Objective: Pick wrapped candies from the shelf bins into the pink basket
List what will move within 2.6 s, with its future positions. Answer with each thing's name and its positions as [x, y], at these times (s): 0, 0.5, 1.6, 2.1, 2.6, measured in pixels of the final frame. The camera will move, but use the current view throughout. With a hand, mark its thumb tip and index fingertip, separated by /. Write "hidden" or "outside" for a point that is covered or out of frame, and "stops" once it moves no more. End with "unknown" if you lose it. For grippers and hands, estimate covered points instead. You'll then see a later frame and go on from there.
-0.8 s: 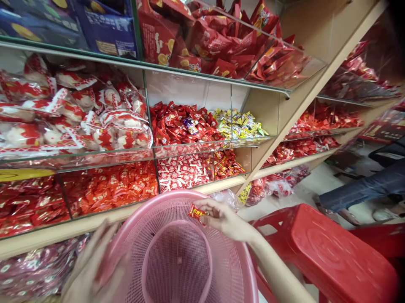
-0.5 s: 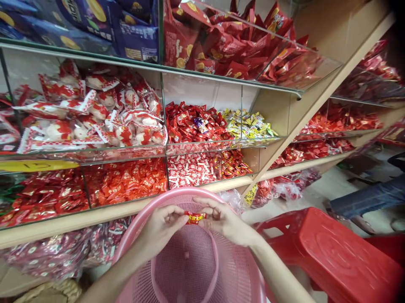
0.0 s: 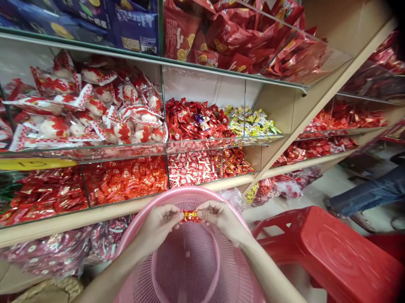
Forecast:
red and gold wrapped candy: hidden hidden hidden [223, 180] [206, 209]
left hand: [184, 212]/[183, 220] [167, 193]/[172, 187] [165, 196]/[167, 192] stops
right hand: [197, 213]/[197, 212] [196, 215]/[196, 218] [236, 158]/[235, 161] [230, 175]/[230, 179] [202, 198]/[204, 200]

